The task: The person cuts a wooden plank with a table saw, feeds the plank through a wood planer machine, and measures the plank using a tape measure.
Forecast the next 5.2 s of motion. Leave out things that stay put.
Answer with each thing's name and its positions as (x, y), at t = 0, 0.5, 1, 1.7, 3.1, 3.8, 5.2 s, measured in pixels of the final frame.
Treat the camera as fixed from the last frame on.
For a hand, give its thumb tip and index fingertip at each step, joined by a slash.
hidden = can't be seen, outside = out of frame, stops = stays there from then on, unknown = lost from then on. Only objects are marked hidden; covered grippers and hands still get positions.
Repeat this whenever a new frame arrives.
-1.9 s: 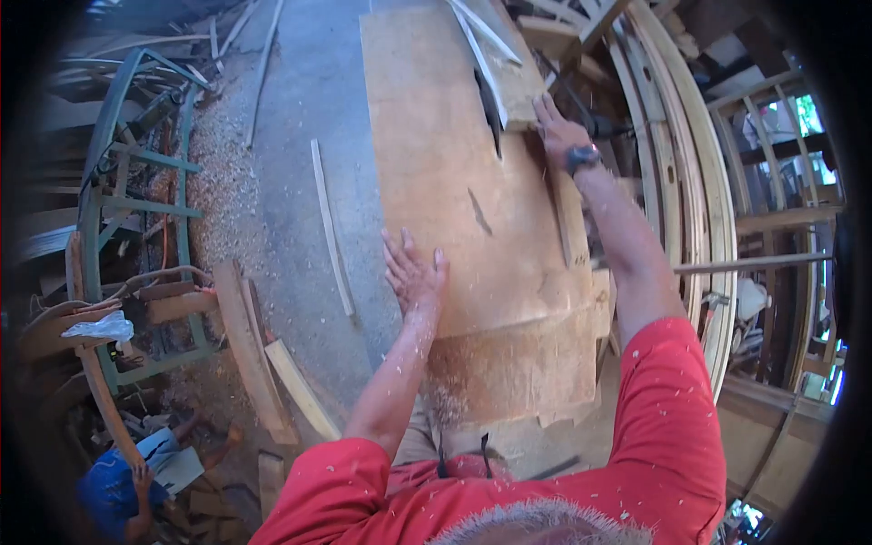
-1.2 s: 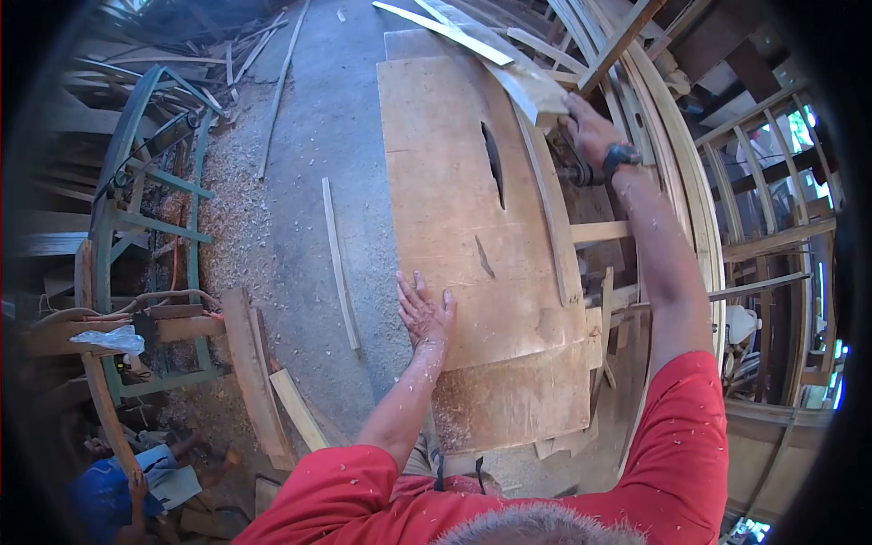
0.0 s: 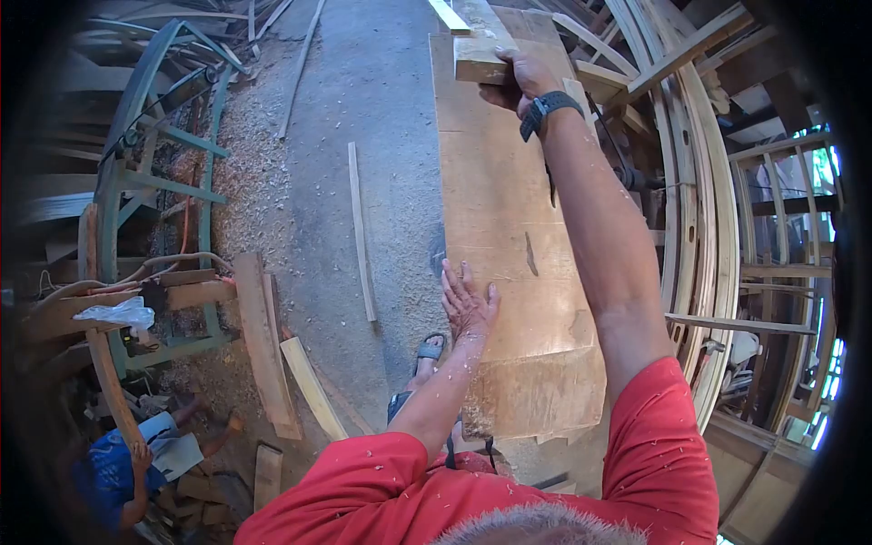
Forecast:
long wooden plank: (480, 34) (473, 52) (493, 183) (465, 281) (461, 254) (464, 309) (492, 391)
left hand: (492, 289)/(461, 264) (492, 289)/(461, 263) (428, 314)/(434, 300) (275, 404)/(278, 405) unknown
right hand: (496, 50)/(493, 60) (494, 70)/(486, 80) (512, 314)/(511, 289) (505, 467)/(512, 443) (507, 463)/(508, 449) (491, 466)/(498, 447) outside

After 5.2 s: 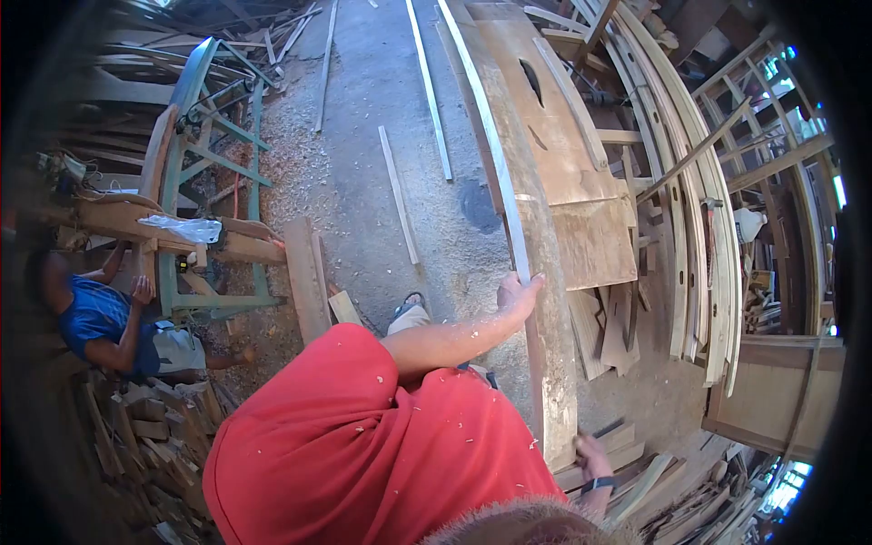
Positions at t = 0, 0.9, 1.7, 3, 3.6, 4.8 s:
long wooden plank: (527, 198) (514, 197) (492, 283) (535, 431) (559, 444) (604, 501)
left hand: (541, 276)/(531, 285) (522, 297)/(514, 318) (467, 126)/(478, 141) (555, 249)/(572, 264) (645, 348)/(637, 380) (637, 507)/(613, 524)
right hand: (580, 438)/(575, 431) (537, 269)/(554, 285) (504, 421)/(514, 435) (501, 505)/(513, 515) (476, 515)/(482, 523) (413, 533)/(410, 544)

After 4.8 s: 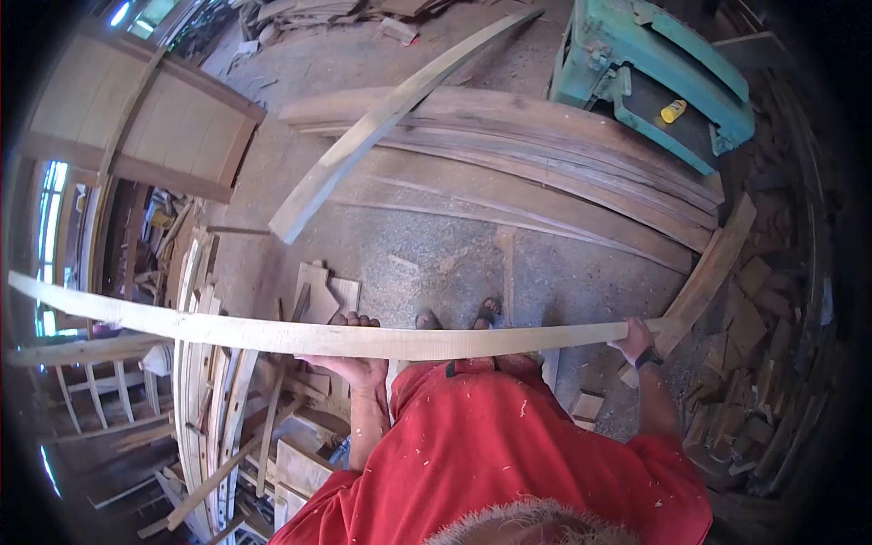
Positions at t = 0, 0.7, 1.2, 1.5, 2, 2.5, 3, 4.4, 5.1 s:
long wooden plank: (354, 341) (405, 220) (446, 173) (482, 195) (493, 195) (493, 165) (484, 156) (468, 116) (468, 116)
left hand: (301, 357)/(341, 324) (354, 195)/(395, 190) (439, 184)/(469, 204) (473, 217)/(494, 242) (483, 219)/(490, 236) (472, 204)/(476, 220) (469, 178)/(469, 189) (467, 252)/(468, 242) (552, 309)/(547, 302)
right hand: (612, 343)/(627, 321) (571, 429)/(597, 416) (492, 480)/(519, 480) (456, 489)/(471, 498) (419, 476)/(430, 489) (473, 257)/(481, 280) (468, 213)/(478, 215) (451, 410)/(448, 413) (489, 387)/(491, 393)

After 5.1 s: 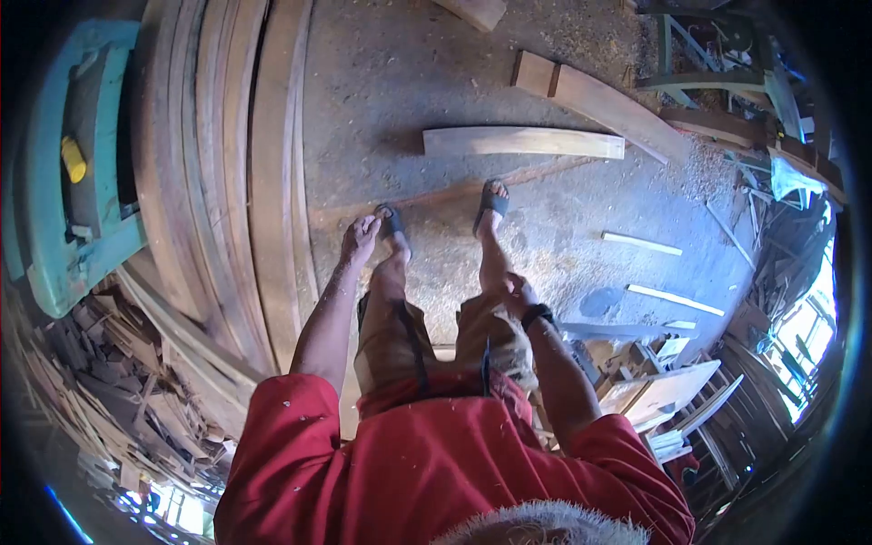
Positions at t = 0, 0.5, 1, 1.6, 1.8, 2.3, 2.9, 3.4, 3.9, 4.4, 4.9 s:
short wooden board: (525, 140) (525, 140) (525, 140) (519, 144) (524, 169) (559, 195) (462, 227) (281, 302) (222, 308) (180, 329) (153, 317)
left hand: (379, 219)/(373, 218) (432, 153)/(425, 160) (444, 155)/(435, 124) (437, 164)/(438, 132) (454, 202)/(442, 174) (530, 258)/(525, 271) (416, 258)/(449, 249) (304, 359)/(330, 323) (221, 350)/(229, 331) (192, 380)/(193, 364) (196, 366)/(197, 352)
right hand: (495, 288)/(506, 274) (518, 260)/(526, 244) (527, 251)/(531, 233) (517, 257)/(524, 239) (512, 256)/(520, 240) (548, 207)/(545, 218) (519, 306)/(512, 293) (441, 410)/(430, 371) (273, 347)/(281, 328) (188, 377)/(186, 359) (329, 297)/(330, 278)

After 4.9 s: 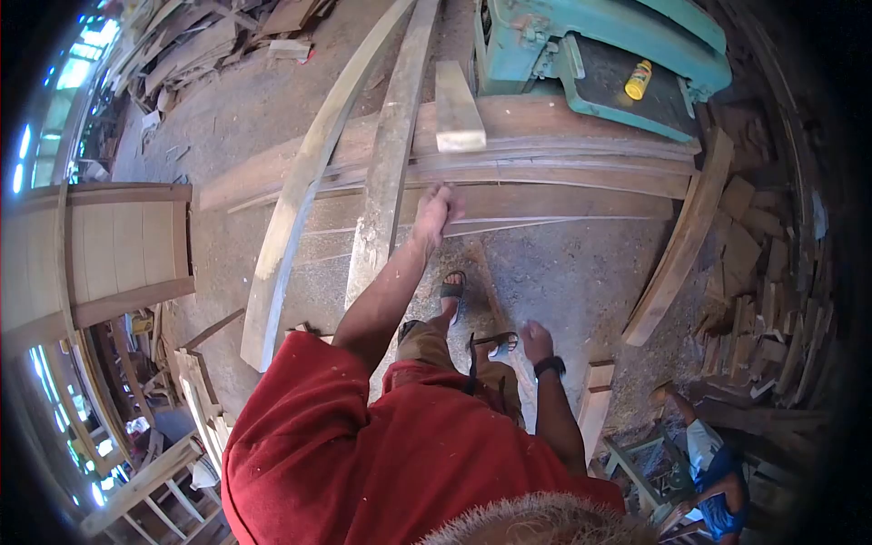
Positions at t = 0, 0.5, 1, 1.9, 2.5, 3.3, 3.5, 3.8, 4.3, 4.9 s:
left hand: (449, 187)/(453, 184) (422, 334)/(424, 328) (516, 352)/(511, 345) (593, 403)/(590, 394) (557, 488)/(556, 480) (581, 520)/(579, 514) (580, 508)/(579, 501) (581, 506)/(579, 501) (560, 522)/(558, 516) (570, 529)/(566, 525)
right hand: (521, 327)/(527, 321) (529, 389)/(533, 386) (520, 467)/(521, 468) (467, 472)/(464, 472) (474, 516)/(470, 511) outside/(495, 543) outside/(496, 542) outside outside outside

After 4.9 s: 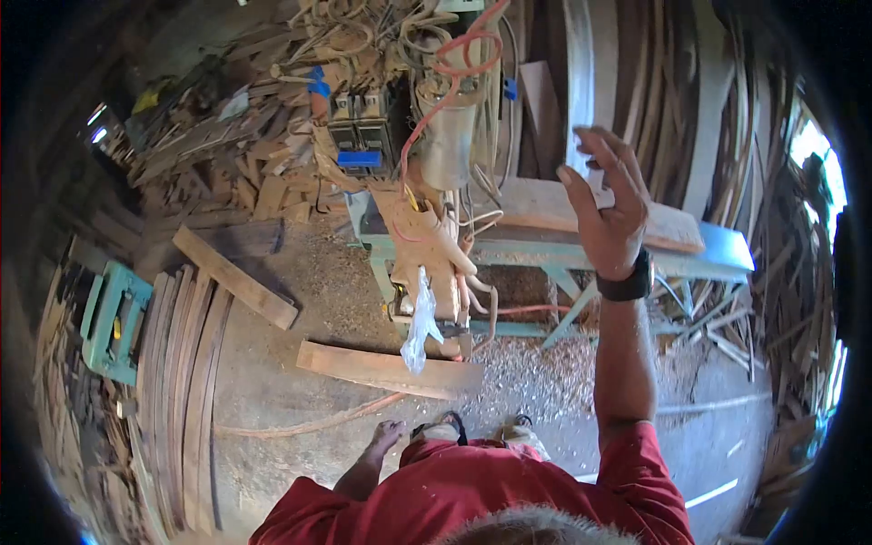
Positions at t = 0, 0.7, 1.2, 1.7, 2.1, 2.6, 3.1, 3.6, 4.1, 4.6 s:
thin white electrical wire: (486, 219) (486, 219) (486, 219) (495, 217) (482, 200) (475, 201) (476, 202) (472, 204) (473, 206) (487, 226)
left hand: (404, 422)/(403, 426) (489, 393)/(487, 391) (499, 287)/(498, 279) (509, 230)/(503, 215) (487, 209)/(492, 202) (475, 213)/(485, 210) (474, 212)/(487, 205) (474, 211)/(491, 205) (475, 209)/(494, 205) (504, 222)/(522, 214)
right hand: (572, 172)/(584, 133) (528, 98)/(528, 34) (533, 93)/(510, 25) (532, 90)/(518, 25) (531, 90)/(516, 22) (526, 91)/(510, 22) (516, 63)/(501, 16) (522, 57)/(504, 19) (612, 189)/(608, 163) (577, 315)/(569, 303)

